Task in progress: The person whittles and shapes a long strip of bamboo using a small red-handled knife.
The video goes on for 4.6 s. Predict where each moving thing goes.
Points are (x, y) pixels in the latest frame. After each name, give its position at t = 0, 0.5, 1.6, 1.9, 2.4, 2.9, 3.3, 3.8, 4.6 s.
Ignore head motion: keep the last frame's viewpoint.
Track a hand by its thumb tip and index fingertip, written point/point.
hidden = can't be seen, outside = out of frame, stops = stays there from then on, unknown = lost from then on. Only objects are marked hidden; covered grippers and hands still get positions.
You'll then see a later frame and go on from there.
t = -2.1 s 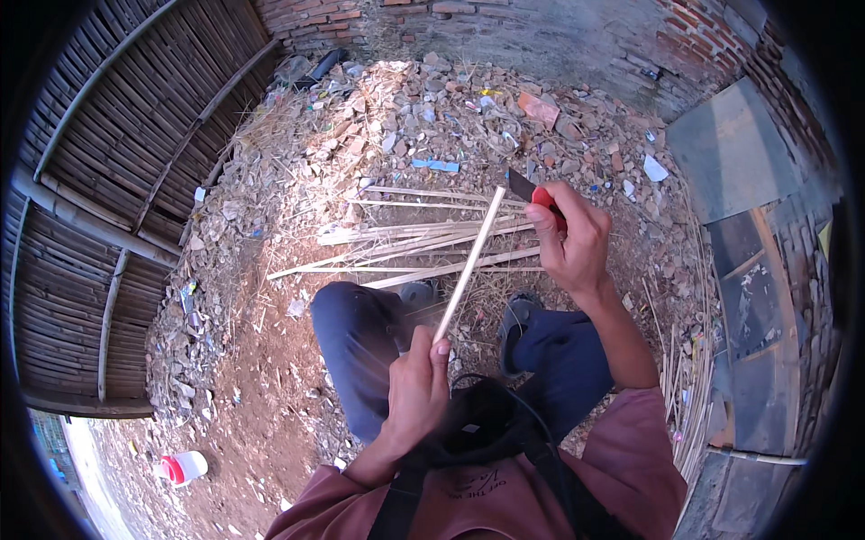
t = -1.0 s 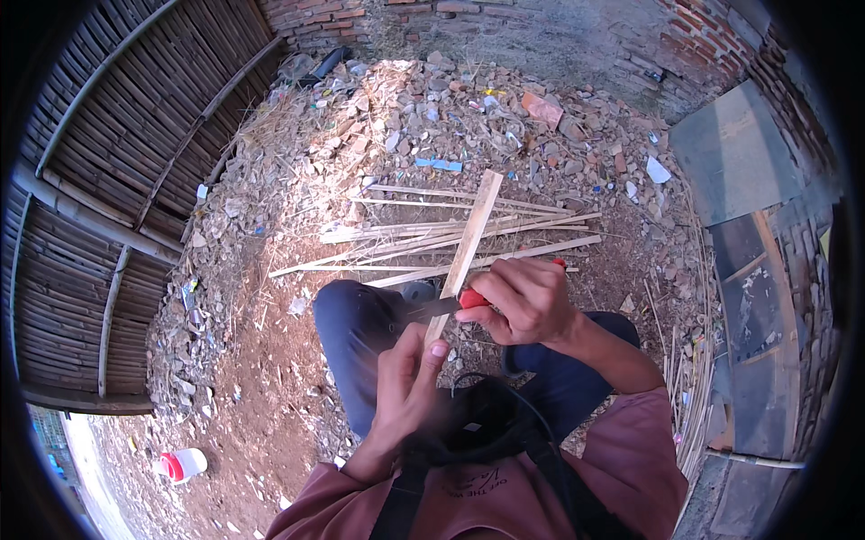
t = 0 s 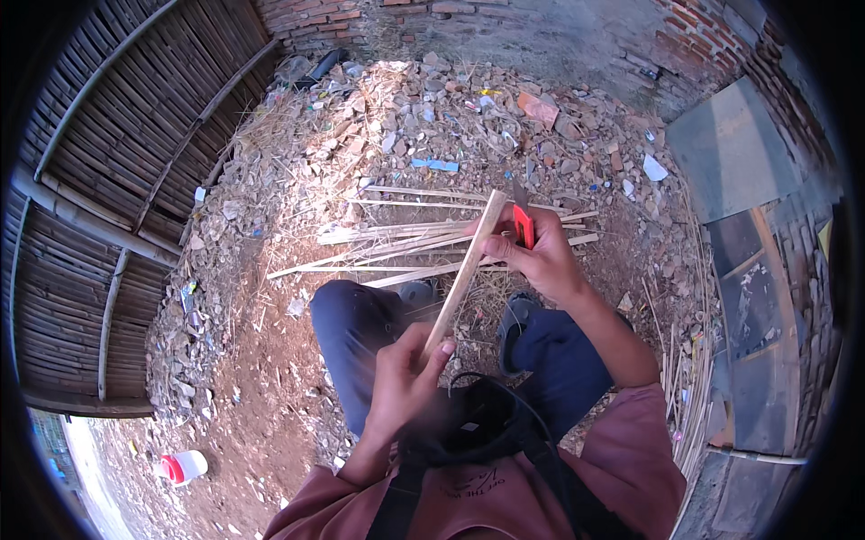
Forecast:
long bamboo strip: (464, 275) (467, 235) (469, 203) (473, 201) (479, 248) (448, 240) (456, 223) (471, 254) (445, 231)
red-handled knife: (523, 223) (505, 236) (452, 312) (460, 306) (532, 205) (520, 219) (454, 294) (525, 197) (447, 294)
left hand: (449, 340)/(443, 343) (423, 339)/(427, 351) (416, 328)/(431, 342) (416, 332)/(428, 351) (425, 355)/(430, 373) (410, 339)/(419, 361) (412, 334)/(424, 356) (421, 351)/(428, 373) (402, 333)/(417, 359)
right hand: (482, 243)/(474, 230) (487, 251)/(491, 231) (439, 328)/(460, 301) (443, 322)/(465, 296) (511, 217)/(526, 209) (510, 232)/(514, 217) (441, 315)/(463, 290) (507, 211)/(519, 203) (433, 312)/(454, 290)

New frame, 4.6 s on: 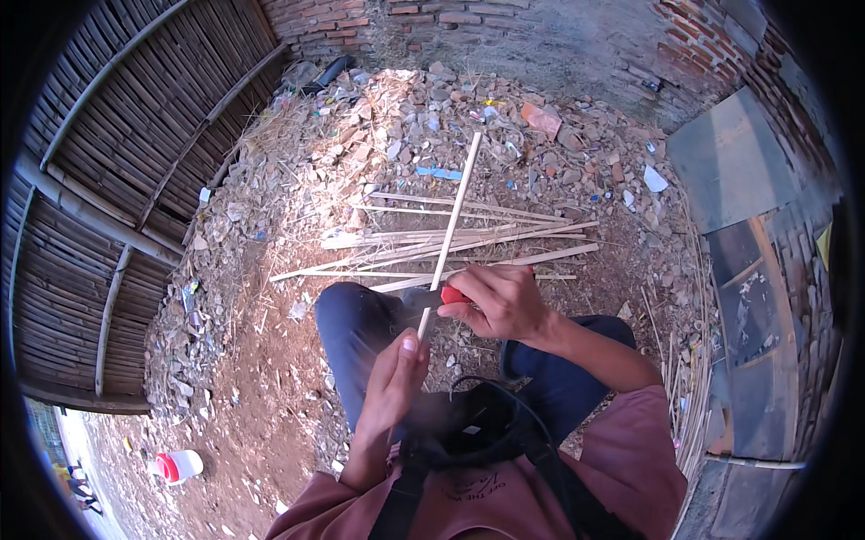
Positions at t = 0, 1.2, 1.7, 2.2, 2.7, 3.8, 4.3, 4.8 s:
long bamboo strip: (450, 235) (454, 267) (244, 233) (466, 150) (531, 157) (523, 187) (488, 167) (474, 158)
red-handled knife: (451, 296) (570, 156) (538, 203) (557, 189) (576, 169) (546, 217) (461, 286) (454, 281)
left hand: (407, 333)/(421, 360) (404, 346)/(404, 367) (414, 287)/(408, 285) (462, 286)/(456, 284) (479, 276)/(477, 274) (444, 292)/(444, 293) (437, 311)/(446, 311) (421, 302)/(434, 322)
right hand: (438, 312)/(459, 292) (556, 157)/(549, 160) (506, 210)/(499, 199) (519, 188)/(511, 153) (534, 160)/(531, 151) (499, 222)/(501, 203) (455, 302)/(461, 279) (450, 292)/(458, 271)

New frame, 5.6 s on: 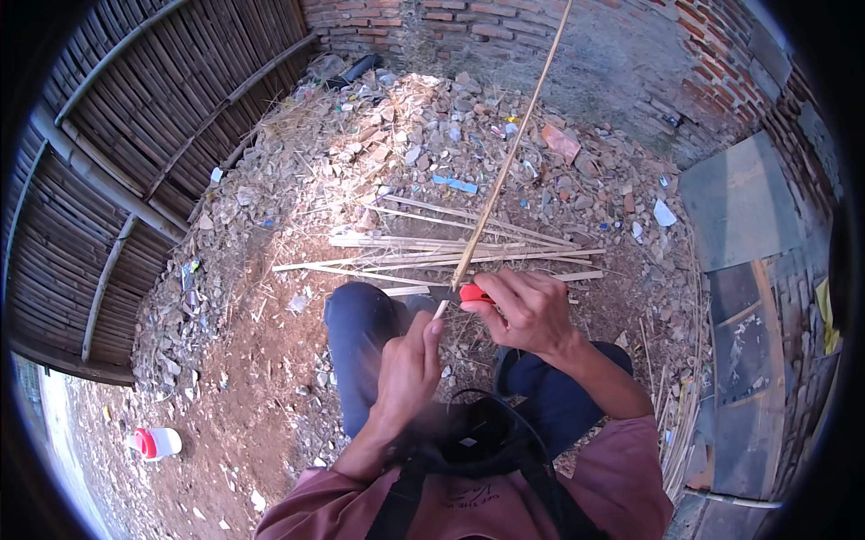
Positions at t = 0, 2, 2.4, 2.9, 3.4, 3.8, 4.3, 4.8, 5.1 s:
long bamboo strip: (503, 175) (489, 176) (490, 174) (480, 173) (481, 175) (488, 177) (518, 199) (458, 182) (484, 182)
red-handled knife: (470, 293) (458, 287) (463, 287) (464, 286) (456, 293) (459, 290) (559, 194) (482, 285) (469, 297)
left hand: (436, 319)/(431, 340) (429, 316)/(431, 339) (422, 310)/(431, 341) (433, 322)/(436, 343) (423, 329)/(425, 353) (420, 324)/(411, 332) (439, 336)/(435, 352) (421, 323)/(425, 343) (433, 332)/(442, 354)
right hand: (466, 302)/(481, 286) (454, 296)/(464, 273) (458, 298)/(468, 277) (459, 299)/(472, 279) (454, 305)/(467, 285) (460, 298)/(468, 276) (548, 204)/(540, 209) (473, 295)/(481, 273) (460, 315)/(474, 290)

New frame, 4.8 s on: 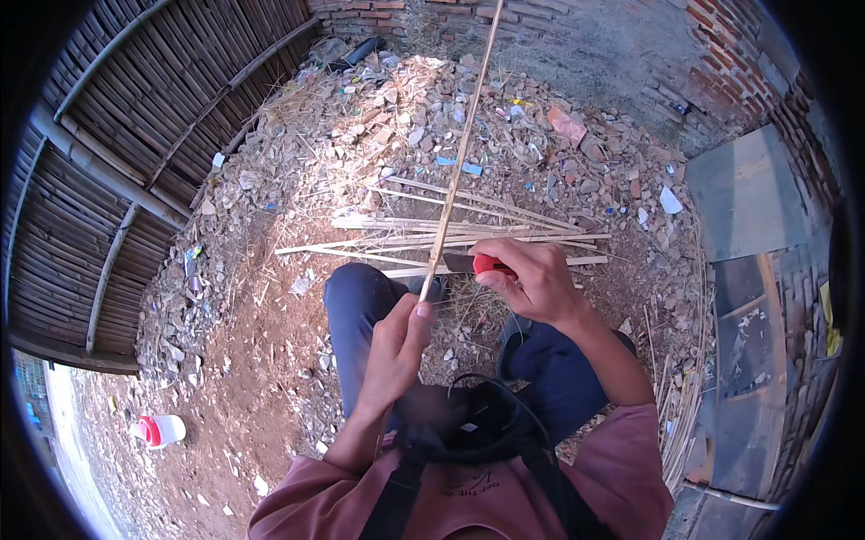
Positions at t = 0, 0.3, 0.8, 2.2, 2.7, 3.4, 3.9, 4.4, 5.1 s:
long bamboo strip: (459, 159) (487, 160) (483, 157) (506, 163) (498, 166) (497, 162) (449, 165) (501, 164) (495, 166)
red-handled knife: (484, 265) (471, 277) (470, 273) (485, 293) (477, 294) (477, 289) (586, 181) (488, 293) (478, 291)
left hand: (422, 304)/(426, 324) (434, 313)/(443, 336) (435, 311)/(436, 324) (445, 313)/(452, 336) (444, 313)/(448, 331) (439, 314)/(443, 335) (411, 313)/(416, 338) (444, 316)/(449, 340) (442, 311)/(448, 341)
right hand: (475, 275)/(483, 253) (461, 296)/(476, 270) (462, 289)/(477, 269) (472, 315)/(486, 286) (466, 315)/(478, 286) (476, 288)/(489, 267) (579, 191)/(572, 193) (475, 318)/(486, 290) (474, 299)/(484, 277)

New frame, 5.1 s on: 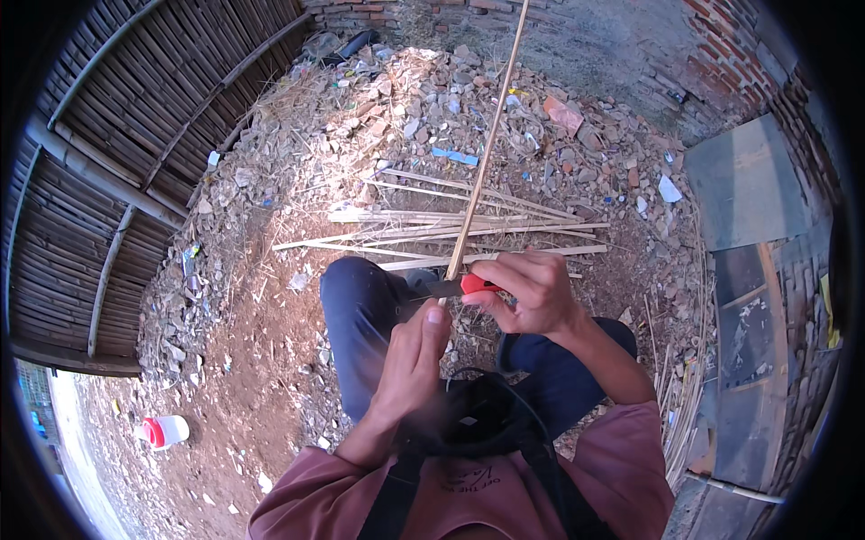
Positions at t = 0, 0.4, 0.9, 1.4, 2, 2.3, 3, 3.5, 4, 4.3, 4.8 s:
long bamboo strip: (487, 155) (473, 156) (487, 151) (496, 152) (485, 158) (484, 157) (453, 166) (463, 160) (483, 155) (483, 160) (485, 162)
red-handled knife: (472, 283) (577, 177) (476, 282) (478, 294) (473, 293) (472, 297) (586, 179) (478, 271) (465, 278) (472, 264) (477, 252)
left hand: (436, 305)/(443, 335) (427, 310)/(432, 338) (437, 309)/(441, 335) (439, 314)/(456, 321) (435, 320)/(443, 337) (433, 322)/(445, 334) (413, 329)/(418, 348) (424, 300)/(426, 307) (438, 304)/(434, 310) (437, 308)/(430, 313) (430, 315)/(421, 320)
right hand: (467, 292)/(477, 268) (571, 185)/(568, 187) (467, 301)/(477, 276) (471, 312)/(481, 287) (466, 310)/(478, 285) (464, 313)/(478, 288) (586, 185)/(568, 187) (472, 286)/(476, 259) (461, 295)/(467, 271) (466, 278)/(472, 256) (468, 267)/(475, 247)

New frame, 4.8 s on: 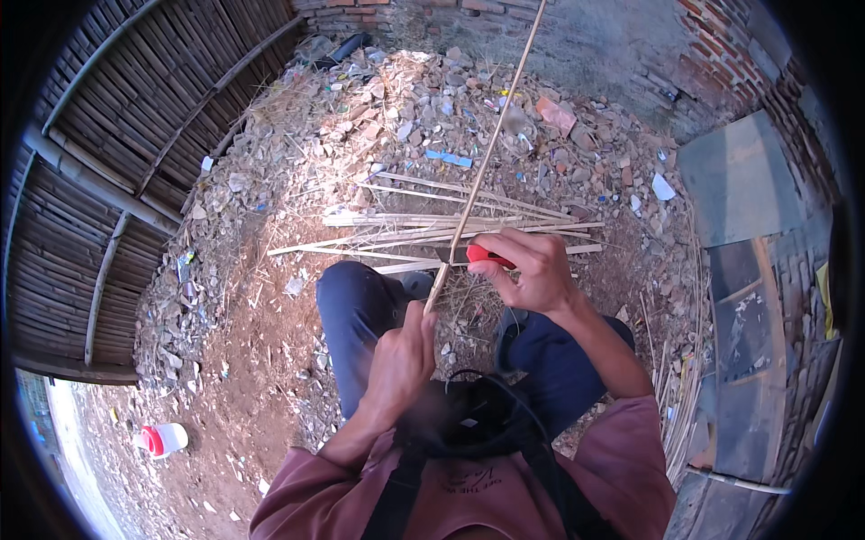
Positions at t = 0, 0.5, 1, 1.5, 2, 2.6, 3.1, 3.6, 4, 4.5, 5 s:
long bamboo strip: (484, 165) (475, 196) (496, 226) (517, 220) (506, 175) (494, 169) (498, 169) (499, 167) (492, 166) (491, 161) (486, 157)
red-handled knife: (477, 254) (638, 129) (538, 213) (545, 211) (476, 291) stops
left hand: (432, 318)/(422, 322) (413, 336)/(407, 344) (439, 327)/(433, 320) (461, 319)/(453, 311) (458, 314)/(447, 296) (466, 312)/(441, 294) (462, 302)/(439, 305) (465, 303)/(440, 313) (462, 301)/(453, 302) (455, 304)/(440, 288) (465, 306)/(441, 288)
right hand: (469, 269)/(475, 249) (633, 134)/(619, 137) (511, 217)/(485, 203) (524, 214)/(502, 213) (465, 309)/(477, 283) (462, 310)/(478, 286) (464, 305)/(478, 287) (464, 296)/(477, 280) stops

